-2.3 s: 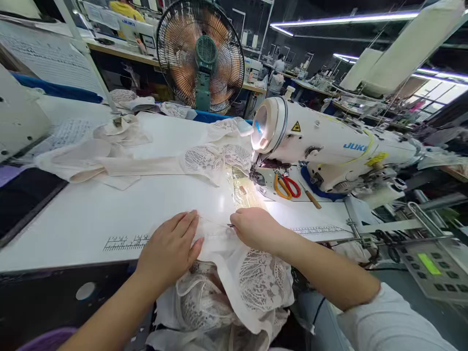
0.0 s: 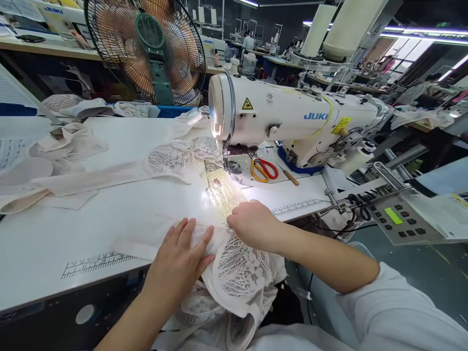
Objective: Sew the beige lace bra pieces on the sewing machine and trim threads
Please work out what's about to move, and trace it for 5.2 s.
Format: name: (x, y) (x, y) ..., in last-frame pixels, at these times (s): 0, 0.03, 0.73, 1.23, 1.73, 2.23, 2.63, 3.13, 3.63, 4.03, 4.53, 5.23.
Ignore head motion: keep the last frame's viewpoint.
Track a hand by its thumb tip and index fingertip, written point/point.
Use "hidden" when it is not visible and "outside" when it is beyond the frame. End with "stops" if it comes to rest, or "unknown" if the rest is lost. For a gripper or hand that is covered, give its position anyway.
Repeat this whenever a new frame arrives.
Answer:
beige lace bra: (223, 263) (223, 263) (231, 271) (235, 273) (235, 270) (232, 268) (205, 271) (207, 273) (209, 268) stops
small black razor blade: (228, 225) (229, 225) (225, 226) (236, 227) (233, 228) (242, 226) (217, 223) (187, 226) (197, 222) (198, 223) (201, 221) (215, 215)
left hand: (208, 250)/(211, 230) (208, 250)/(211, 230) (227, 255)/(227, 235) (227, 254)/(227, 235) (225, 253)/(230, 236) (218, 249)/(225, 234) (170, 248)/(185, 233) (192, 251)/(196, 232) stops
right hand: (240, 227)/(236, 230) (242, 227)/(238, 231) (230, 228)/(233, 232) (247, 229)/(244, 232) (240, 229)/(239, 232) (251, 229)/(248, 232) (224, 222)/(226, 227) (196, 224)/(196, 227) (208, 220)/(206, 224) (208, 221)/(206, 225) (214, 219)/(210, 224) (228, 209)/(226, 216)

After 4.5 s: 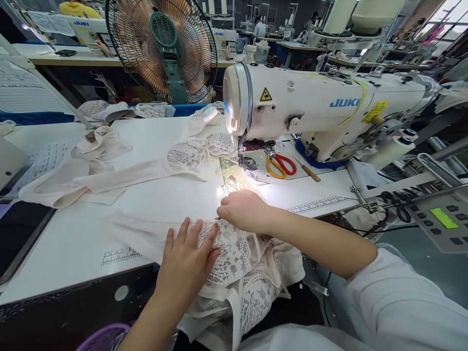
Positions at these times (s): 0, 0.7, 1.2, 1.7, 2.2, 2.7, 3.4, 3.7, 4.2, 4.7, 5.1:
beige lace bra: (230, 263) (229, 261) (230, 260) (231, 260) (231, 260) (231, 260) (232, 256) (246, 252) (247, 258) (244, 257) (224, 252)
small black razor blade: (219, 217) (232, 212) (236, 211) (243, 208) (246, 206) (245, 206) (289, 176) (312, 181) stops
beige elastic strip: hidden hidden hidden hidden hidden hidden hidden hidden (238, 216) (257, 184) (404, 232)
left hand: (211, 244)/(214, 227) (212, 244)/(214, 226) (212, 245)/(214, 227) (213, 244)/(214, 225) (212, 244)/(214, 225) (212, 246)/(214, 225) (213, 244)/(216, 225) (230, 242)/(232, 222) (236, 245)/(230, 223) (227, 246)/(229, 226) (205, 227)/(202, 206)
right hand: (231, 215)/(227, 219) (245, 205)/(243, 212) (250, 204)/(246, 210) (255, 200)/(253, 207) (258, 198)/(256, 205) (256, 200)/(256, 206) (289, 180)/(285, 180) (317, 177)/(312, 176) (249, 218)/(247, 222) (295, 160)/(293, 163) (404, 217)/(395, 213)

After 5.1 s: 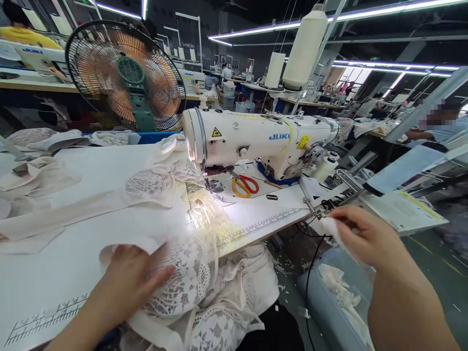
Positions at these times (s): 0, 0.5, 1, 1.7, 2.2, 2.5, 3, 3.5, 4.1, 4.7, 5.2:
beige lace bra: (189, 288) (193, 311) (187, 314) (172, 305) (175, 302) stops
scissors with red and orange handles: (243, 184) (239, 186) (277, 238) (219, 299) (221, 295) stops
left hand: (167, 261)/(165, 239) (231, 268)/(219, 265) (172, 265)/(167, 260) (158, 271)/(163, 258) (164, 269)/(170, 254) (167, 267)/(172, 251) (169, 268)/(172, 253) (168, 268)/(173, 251) (168, 269)/(172, 253) stops
right hand: (332, 222)/(328, 219) (238, 191)/(241, 188) (261, 254)/(258, 249) (215, 285)/(196, 341) (217, 279)/(198, 337) (221, 276)/(200, 337) (220, 278)/(199, 336) (218, 278)/(199, 338) (217, 279)/(200, 335) stops

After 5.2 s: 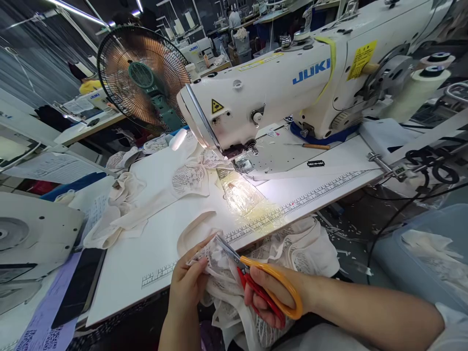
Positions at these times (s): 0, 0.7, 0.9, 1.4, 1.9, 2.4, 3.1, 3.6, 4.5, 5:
right hand: (250, 266)/(247, 305) (249, 264)/(249, 305) (250, 265)/(249, 306) (245, 265)/(248, 303) (249, 267)/(249, 305) (243, 265)/(248, 304) (242, 267)/(249, 296) (254, 268)/(255, 311) (246, 276)/(250, 318) (242, 272)/(246, 315)

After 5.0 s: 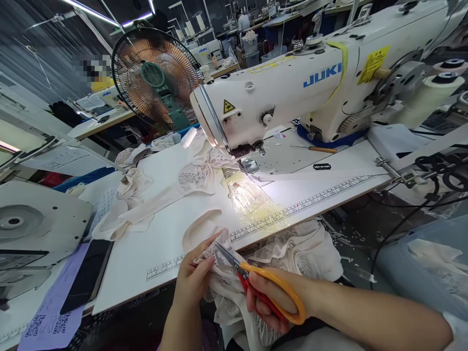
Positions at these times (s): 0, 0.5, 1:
beige lace bra: (227, 277) (227, 278) (237, 268)
scissors with red and orange handles: (260, 284) (261, 279) (297, 198)
left hand: (217, 253)/(219, 236) (217, 254)/(221, 237) (211, 254)/(218, 254)
right hand: (247, 268)/(249, 311) (249, 269)/(253, 306) (283, 206)/(301, 208)

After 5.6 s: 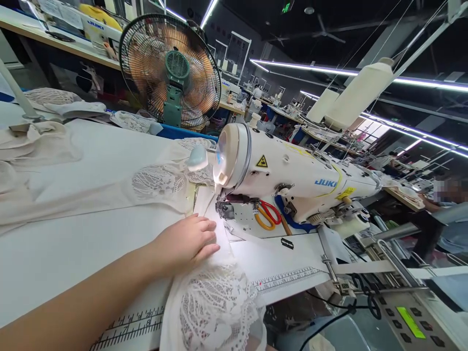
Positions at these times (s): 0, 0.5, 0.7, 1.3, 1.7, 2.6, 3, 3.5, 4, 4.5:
beige lace bra: (214, 297) (208, 288) (202, 287) (188, 270) (186, 261) (184, 255) (189, 260) (184, 264) (178, 275) (182, 277)
left hand: (217, 245)/(210, 251) (217, 244)/(219, 251) (218, 238)/(217, 249) (210, 226)/(212, 238) (216, 225)/(216, 226) (214, 227)/(215, 220) (218, 236)/(213, 229) (208, 244)/(213, 221) (192, 246)/(214, 238) (202, 245)/(214, 245)

